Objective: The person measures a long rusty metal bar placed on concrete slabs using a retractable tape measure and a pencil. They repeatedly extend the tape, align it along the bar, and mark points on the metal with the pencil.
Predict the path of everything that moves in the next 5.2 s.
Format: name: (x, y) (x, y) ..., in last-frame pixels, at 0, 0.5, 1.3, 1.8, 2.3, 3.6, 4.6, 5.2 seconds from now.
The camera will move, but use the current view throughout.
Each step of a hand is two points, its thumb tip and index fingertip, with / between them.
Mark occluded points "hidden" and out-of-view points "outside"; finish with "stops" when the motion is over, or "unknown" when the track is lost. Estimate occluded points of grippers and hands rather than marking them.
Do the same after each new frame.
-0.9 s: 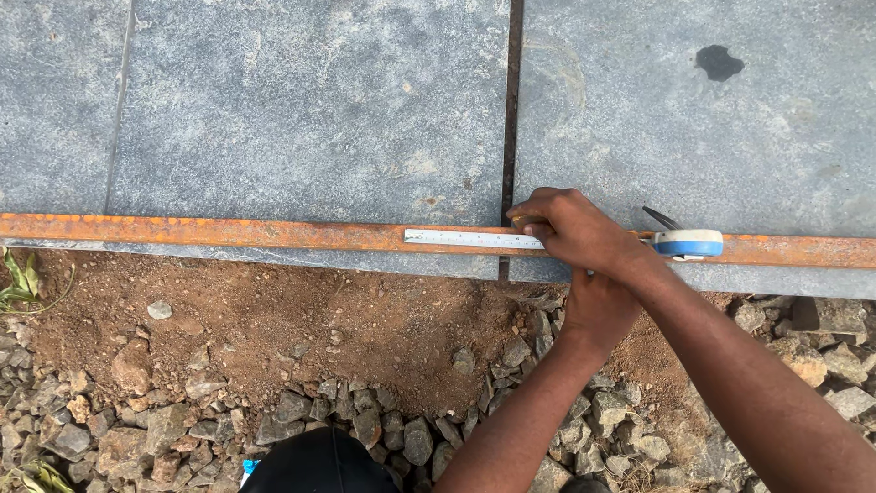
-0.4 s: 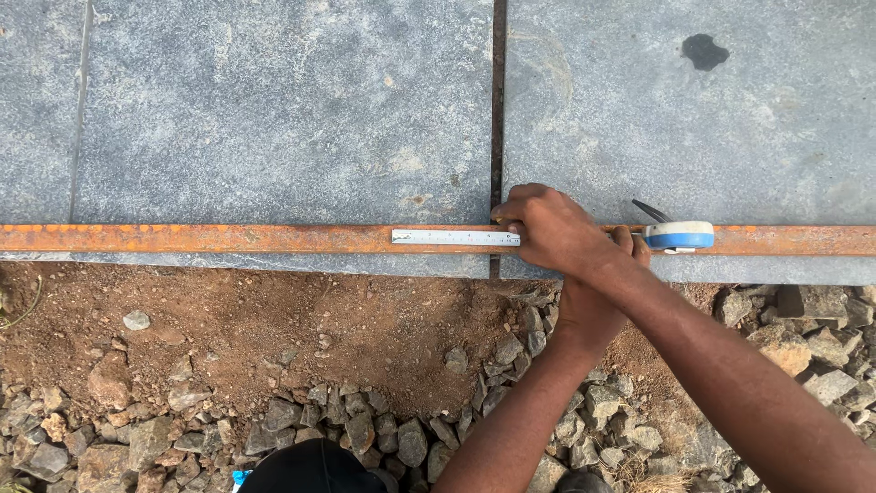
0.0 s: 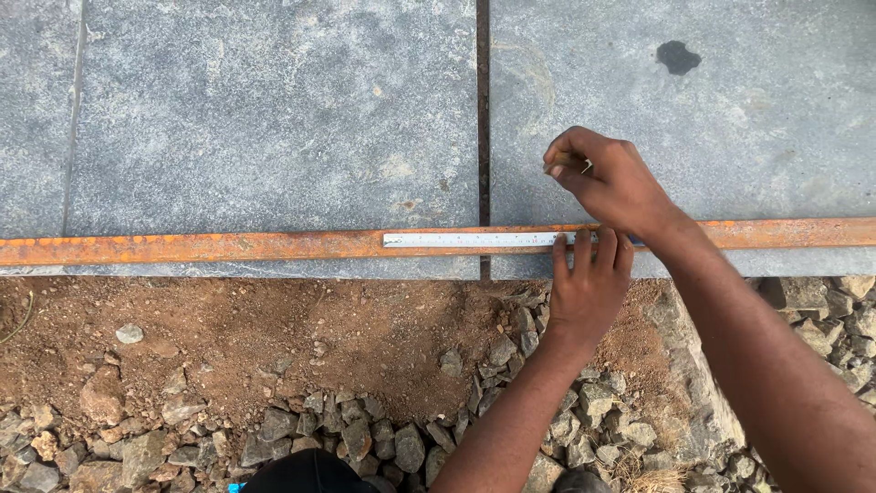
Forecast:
blue and white tape measure: (569, 240) (655, 232) (751, 233) (766, 232) (772, 235) (767, 236) (744, 237) (753, 231)
short yellowish pencil: (572, 163) hidden hidden hidden hidden (617, 216) (771, 155) hidden
left hand: (616, 253)/(612, 233) (610, 261)/(608, 241) (701, 243)/(691, 253) (738, 236)/(718, 251) (704, 257)/(704, 250) (701, 285)/(701, 263) (691, 282)/(705, 241) (688, 269)/(701, 245)
right hand: (560, 173)/(555, 165) (660, 278)/(658, 218) (711, 255)/(706, 226) (709, 250)/(703, 227) (740, 258)/(738, 230) (609, 229)/(605, 214) (763, 159)/(771, 149) (756, 252)/(766, 223)

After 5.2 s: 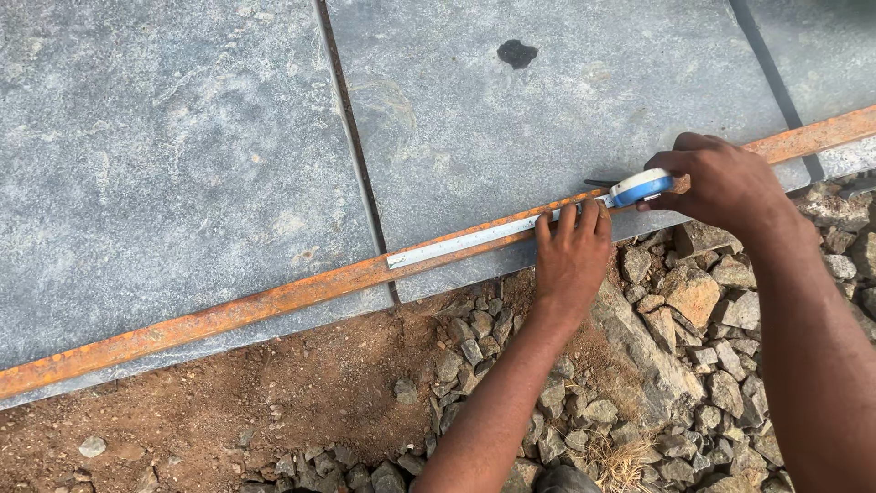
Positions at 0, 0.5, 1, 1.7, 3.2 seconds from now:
blue and white tape measure: (639, 188) (635, 206) outside outside (702, 167)
left hand: (595, 239)/(599, 213) (593, 225)/(597, 216) outside unknown
right hand: (648, 206)/(650, 176) (642, 226)/(636, 207) outside unknown

